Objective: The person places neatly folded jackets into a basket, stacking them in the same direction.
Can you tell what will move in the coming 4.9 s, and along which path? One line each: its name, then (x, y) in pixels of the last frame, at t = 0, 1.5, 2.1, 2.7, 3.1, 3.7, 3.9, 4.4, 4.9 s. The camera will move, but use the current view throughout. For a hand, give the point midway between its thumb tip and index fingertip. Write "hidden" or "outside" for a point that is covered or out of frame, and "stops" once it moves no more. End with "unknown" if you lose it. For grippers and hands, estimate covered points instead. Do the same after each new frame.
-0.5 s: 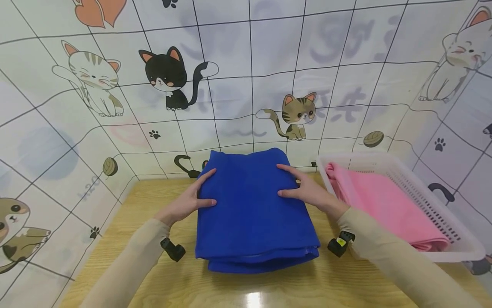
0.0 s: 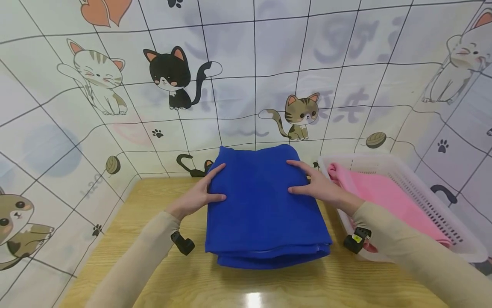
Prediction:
folded blue jacket: (263, 205) (301, 199) (324, 201) (346, 206) (361, 203) (384, 200) (392, 199) (410, 197) (416, 200)
left hand: (229, 180) (263, 169) (283, 168) (302, 172) (314, 168) (331, 166) (338, 164) (363, 162) (371, 169)
right hand: (291, 175) (332, 167) (354, 169) (375, 172) (386, 165) (402, 163) (407, 161) (424, 157) (427, 162)

